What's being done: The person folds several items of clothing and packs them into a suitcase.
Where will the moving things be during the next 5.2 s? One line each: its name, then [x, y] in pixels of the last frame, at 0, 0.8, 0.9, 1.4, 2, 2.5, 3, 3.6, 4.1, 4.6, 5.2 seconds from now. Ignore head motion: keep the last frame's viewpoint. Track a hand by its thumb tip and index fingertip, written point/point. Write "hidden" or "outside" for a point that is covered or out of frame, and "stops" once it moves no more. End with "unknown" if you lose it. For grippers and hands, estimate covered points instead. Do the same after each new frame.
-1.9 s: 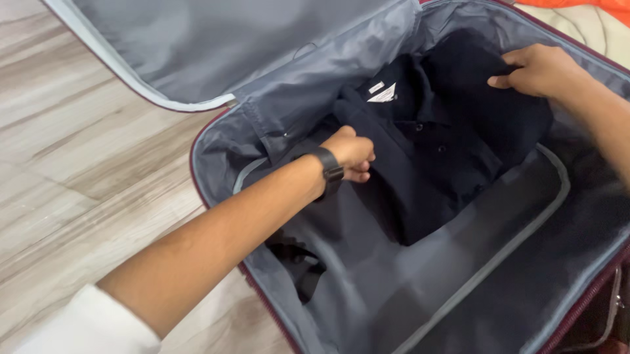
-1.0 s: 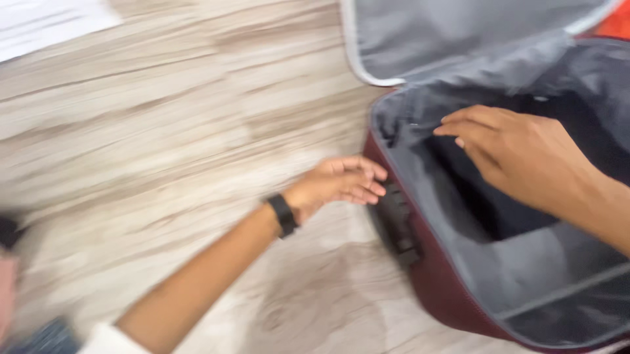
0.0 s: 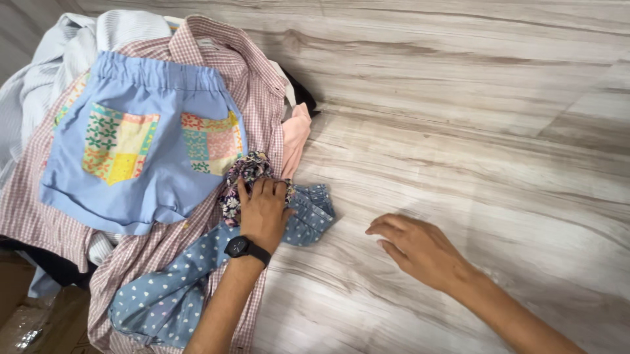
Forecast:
blue polka-dot pants: [197, 261] [197, 261] [221, 260] [401, 279] [523, 256] [496, 201] [488, 195] [488, 177] [477, 192] stops
dark floral shorts: [248, 185] [270, 203] [288, 219] [288, 196] [300, 186] [300, 186] [300, 186] [300, 186] [300, 186] [292, 167] [318, 167]
left hand: [289, 212]/[280, 188] [311, 218]/[307, 203] [337, 221]/[322, 209] [323, 179]/[312, 163] [464, 243]/[464, 209] [442, 162]/[447, 136] [389, 191]/[391, 155] [409, 227]/[410, 197] [375, 200]/[372, 196] [355, 179]/[354, 161] [412, 214]/[415, 177]
right hand: [384, 246]/[368, 231] [340, 258]/[346, 228] [358, 268]/[372, 239] [538, 257]/[532, 255] outside [628, 220]/outside [538, 214]/[575, 184] [549, 212]/[562, 190] [536, 216]/[548, 192] [517, 245]/[542, 187] [517, 254]/[545, 191]

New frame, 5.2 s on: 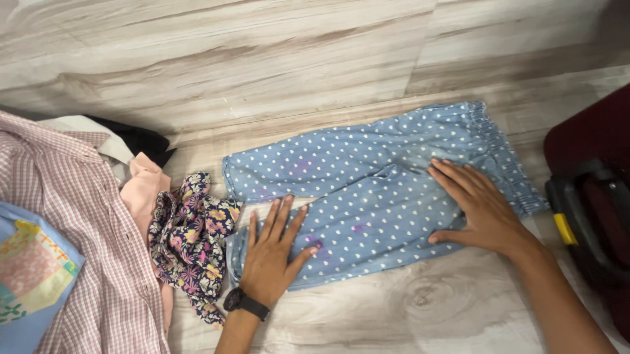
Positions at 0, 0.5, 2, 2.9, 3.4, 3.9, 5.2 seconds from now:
blue polka-dot pants: [374, 192] [379, 228] [378, 215] [390, 270] [389, 270] [390, 272] [386, 268]
left hand: [316, 249]/[303, 206] [303, 290]/[293, 241] [267, 149]/[263, 140] [248, 316]/[246, 307] [237, 330]/[243, 323] [239, 330]/[244, 315] [235, 312]/[230, 290]
right hand: [429, 247]/[430, 170] [432, 303]/[436, 215] [469, 140]/[464, 128] [547, 281]/[548, 272] [555, 290]/[541, 287] [468, 315]/[464, 297] [465, 327]/[462, 311]

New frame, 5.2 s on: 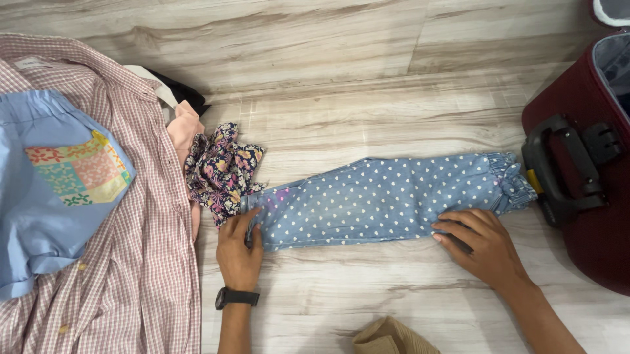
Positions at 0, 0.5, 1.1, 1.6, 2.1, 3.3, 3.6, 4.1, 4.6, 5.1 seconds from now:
blue polka-dot pants: [379, 202] [374, 202] [387, 210] [376, 212] [398, 217] [339, 220] [379, 207] [374, 213] stops
left hand: [257, 227]/[254, 210] [250, 224]/[231, 215] [255, 227]/[251, 230] [245, 224]/[230, 218] [337, 213]/[323, 194] [260, 214]/[259, 201] [379, 207]/[363, 180] [438, 213]/[412, 186] [423, 225]/[418, 201] [395, 235]/[399, 205]
right hand: [438, 239]/[436, 227] [436, 240]/[432, 224] [451, 224]/[459, 224] [443, 231]/[453, 227] [426, 250]/[425, 237] [433, 245]/[432, 230] [435, 245]/[433, 226] [440, 241]/[446, 228] [461, 219]/[461, 210] [455, 227]/[459, 205]

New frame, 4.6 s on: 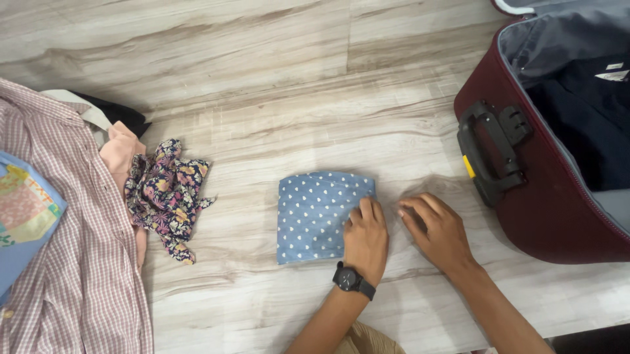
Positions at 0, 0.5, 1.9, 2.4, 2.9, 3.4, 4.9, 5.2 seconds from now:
blue polka-dot pants: [325, 216] [317, 216] outside outside outside outside outside outside
left hand: [372, 221]/[366, 199] [342, 236]/[344, 206] outside outside outside outside outside outside
right hand: [402, 212]/[402, 204] [399, 221]/[402, 199] outside outside outside outside outside outside

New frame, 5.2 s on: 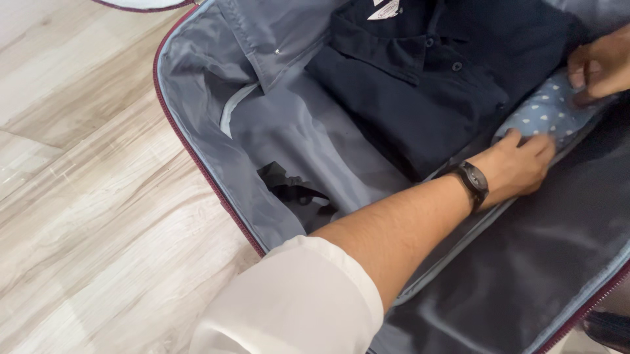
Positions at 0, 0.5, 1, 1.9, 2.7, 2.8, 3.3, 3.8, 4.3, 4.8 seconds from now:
blue polka-dot pants: [549, 113] [533, 130] [533, 130] hidden hidden hidden hidden hidden hidden hidden
left hand: [536, 172]/[538, 159] [494, 200]/[509, 200] outside outside outside outside outside outside outside outside
right hand: [573, 105]/[575, 82] [568, 39]/[578, 22] [301, 351]/[261, 332] outside [162, 314]/[154, 303] [148, 329]/[134, 320] outside/[69, 347] outside/[34, 352] outside outside

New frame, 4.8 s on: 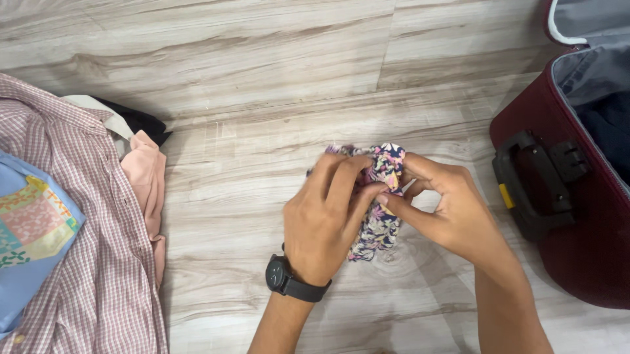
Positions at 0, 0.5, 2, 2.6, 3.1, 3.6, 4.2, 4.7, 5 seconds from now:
dark floral shorts: [374, 197] [368, 230] [261, 273] [397, 254] [361, 235] [360, 233] [329, 220] [347, 225] [353, 229]
left hand: [383, 183]/[368, 156] [375, 200]/[362, 151] [278, 223]/[270, 173] [338, 203]/[335, 158] [329, 214]/[292, 177] [316, 225]/[298, 207] [290, 188]/[267, 179] [377, 230]/[364, 211] [371, 234]/[363, 214]
right hand: [380, 203]/[375, 161] [372, 233]/[367, 185] [378, 252]/[377, 243] [500, 213]/[505, 200] [368, 233]/[378, 195] [371, 234]/[377, 197] [369, 238]/[368, 208] [378, 244]/[379, 217] [385, 240]/[382, 219]

